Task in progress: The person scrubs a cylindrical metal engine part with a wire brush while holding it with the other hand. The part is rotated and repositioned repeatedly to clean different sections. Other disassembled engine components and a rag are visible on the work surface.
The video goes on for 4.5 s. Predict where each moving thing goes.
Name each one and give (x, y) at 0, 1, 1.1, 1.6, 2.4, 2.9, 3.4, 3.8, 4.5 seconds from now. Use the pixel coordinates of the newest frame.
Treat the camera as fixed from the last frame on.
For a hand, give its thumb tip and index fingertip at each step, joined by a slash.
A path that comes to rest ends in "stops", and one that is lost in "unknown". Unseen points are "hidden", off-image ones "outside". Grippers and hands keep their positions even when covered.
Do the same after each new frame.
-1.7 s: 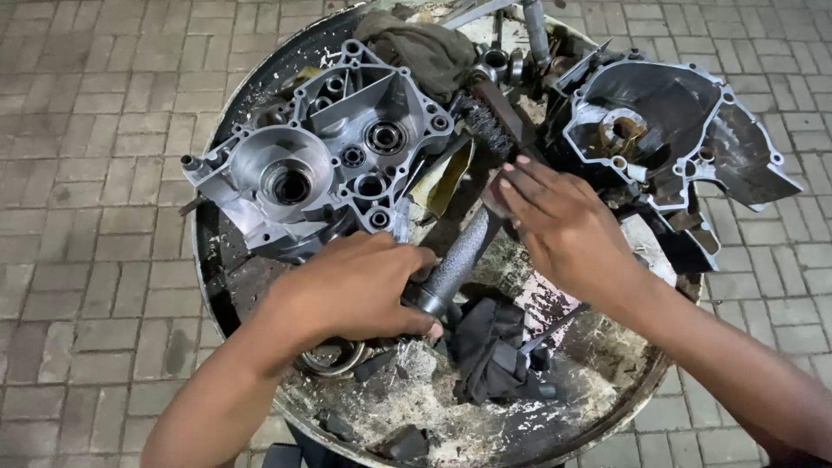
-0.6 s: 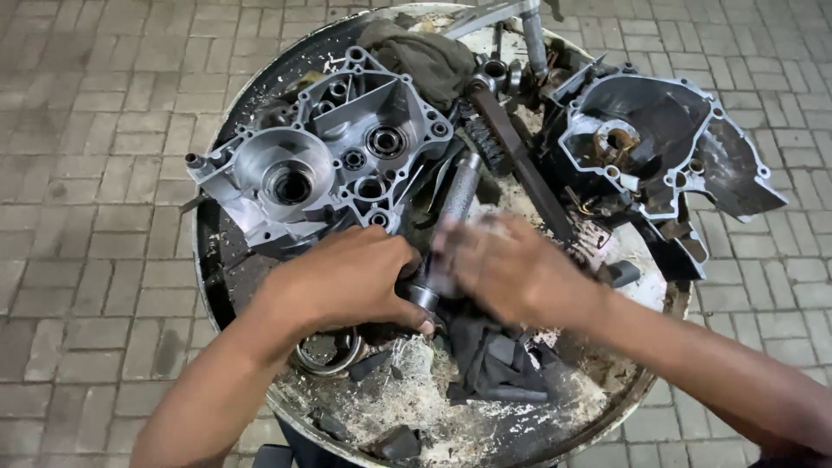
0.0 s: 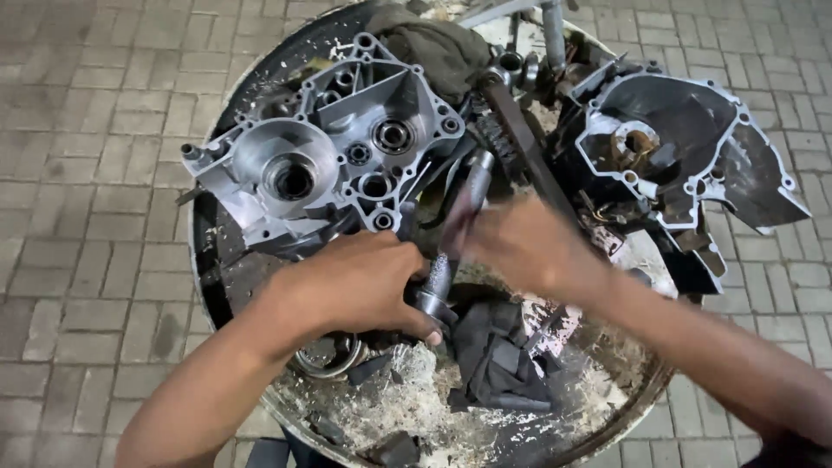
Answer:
reddish-brown sandpaper piece: (459, 227) (445, 271) (474, 204) (448, 254) (440, 263) (456, 231) (470, 200) (458, 236) (486, 198)
right hand: (465, 234)/(464, 233) (467, 314)/(449, 305) (481, 228)/(478, 231) (436, 270)/(454, 274) (454, 301)/(445, 299) (477, 257)/(462, 253) (492, 219)/(474, 221) (470, 259)/(464, 258) (497, 212)/(483, 204)

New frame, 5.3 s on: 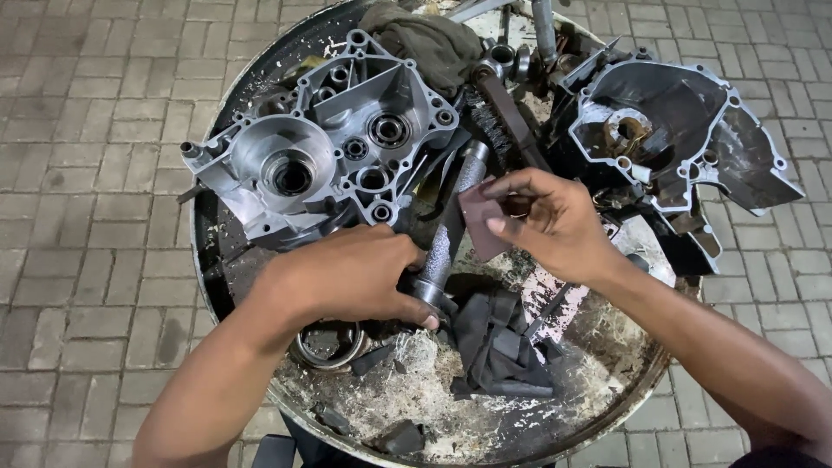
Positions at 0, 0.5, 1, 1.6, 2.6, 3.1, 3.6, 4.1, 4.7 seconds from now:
reddish-brown sandpaper piece: (485, 220) (465, 221) (461, 225) (467, 239) (496, 151) (490, 174) (458, 268) (528, 174) (514, 169)
right hand: (484, 218)/(482, 187) (470, 255)/(465, 252) (462, 258)/(460, 254) (479, 242)/(492, 205) (478, 164)/(483, 159) (481, 168)/(485, 134) (443, 280)/(436, 255) (515, 171)/(522, 149) (501, 170)/(504, 157)

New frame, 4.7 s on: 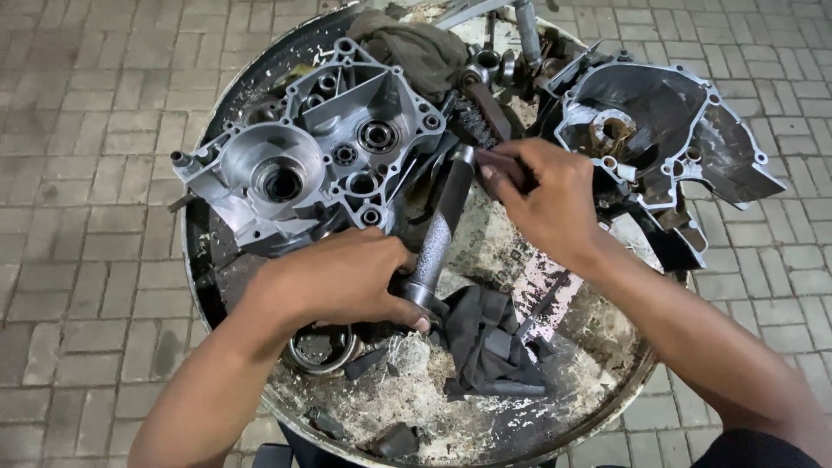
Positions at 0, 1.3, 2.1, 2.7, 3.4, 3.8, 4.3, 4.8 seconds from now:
reddish-brown sandpaper piece: (501, 170) (438, 232) (448, 195) (430, 239) (430, 260) (441, 230) (453, 195) (436, 251)
left hand: (416, 334)/(397, 291) (415, 331)/(398, 294) (418, 331)/(394, 294) (412, 336)/(393, 297) (414, 329)/(395, 290) (409, 331)/(390, 298) (413, 329)/(394, 293) (401, 313)/(394, 282)
right hand: (488, 171)/(491, 159) (446, 274)/(445, 270) (461, 202)/(453, 195) (433, 281)/(456, 281) (430, 300)/(453, 309) (430, 309)/(452, 298) (450, 211)/(463, 214) (427, 313)/(441, 307)

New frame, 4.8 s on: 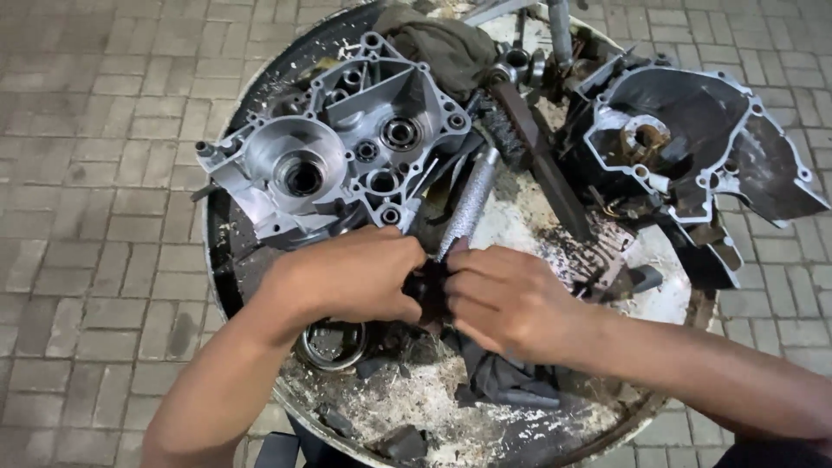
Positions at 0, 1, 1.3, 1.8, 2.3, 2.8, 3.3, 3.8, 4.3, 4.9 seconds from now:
reddish-brown sandpaper piece: (455, 255) (460, 256) (461, 229) (477, 183) (456, 227) (461, 235) (445, 282) (469, 212) (458, 231) (490, 217)
left hand: (417, 316)/(410, 283) (415, 313)/(405, 293) (418, 328)/(412, 299) (422, 329)/(411, 291) (424, 328)/(406, 291) (425, 331)/(411, 293) (422, 334)/(410, 282) (427, 336)/(410, 284) stops
right hand: (443, 318)/(457, 312) (444, 310)/(453, 319) (464, 265)/(474, 276) (455, 242)/(473, 252) (466, 266)/(474, 272) (472, 261)/(469, 260) (458, 306)/(458, 317) (475, 213)/(490, 228) (472, 240)/(472, 247) (499, 218)/(513, 202)

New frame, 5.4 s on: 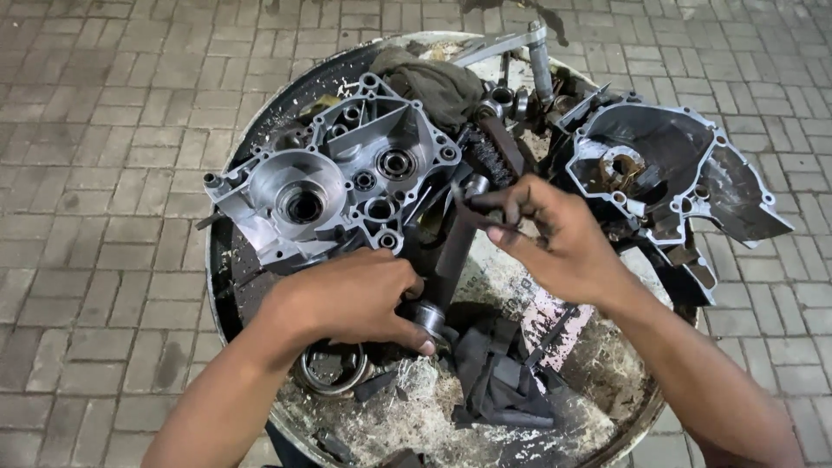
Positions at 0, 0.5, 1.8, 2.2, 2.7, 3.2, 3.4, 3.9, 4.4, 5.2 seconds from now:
reddish-brown sandpaper piece: (478, 212) (464, 222) (448, 256) (465, 236) (450, 289) (480, 206) (442, 261) (457, 257) (514, 232) (473, 224)
left hand: (429, 339)/(412, 302) (427, 351)/(409, 316) (430, 355)/(412, 309) (426, 355)/(403, 317) (418, 350)/(406, 315) (422, 355)/(413, 301) (422, 358)/(406, 317) (430, 363)/(408, 315) (427, 362)/(384, 313) (420, 357)/(402, 323)
right hand: (493, 232)/(508, 229) (484, 234)/(483, 243) (454, 293)/(477, 296) (464, 266)/(490, 254) (457, 352)/(479, 339) (492, 201)/(492, 223) (463, 239)/(477, 253) (464, 276)/(475, 276) (505, 252)/(508, 243) (485, 237)/(462, 226)

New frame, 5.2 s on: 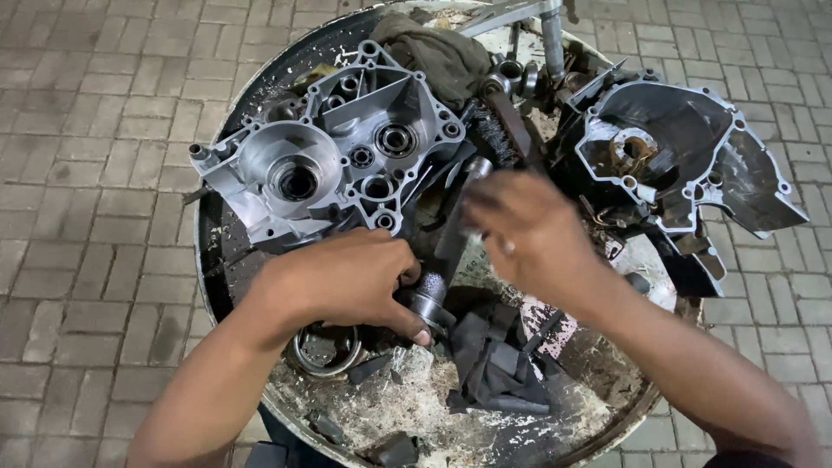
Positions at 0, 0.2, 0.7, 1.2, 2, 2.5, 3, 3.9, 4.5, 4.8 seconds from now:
reddish-brown sandpaper piece: (474, 205) (435, 233) (441, 251) (467, 210) (448, 236) (459, 225) (450, 236) (488, 194) (448, 237) (476, 194)
left hand: (415, 342)/(397, 307) (425, 349)/(401, 315) (423, 346)/(390, 318) (420, 349)/(397, 314) (416, 343)/(379, 315) (420, 339)/(392, 311) (428, 351)/(396, 318) (422, 346)/(385, 313) (427, 351)/(387, 320) (415, 353)/(385, 325)
right hand: (487, 219)/(464, 207) (452, 278)/(447, 263) (437, 324)/(446, 311) (471, 229)/(469, 212) (453, 279)/(456, 262) (457, 262)/(473, 248) (447, 284)/(458, 270) (479, 219)/(490, 215) (442, 281)/(438, 252) (479, 204)/(468, 192)

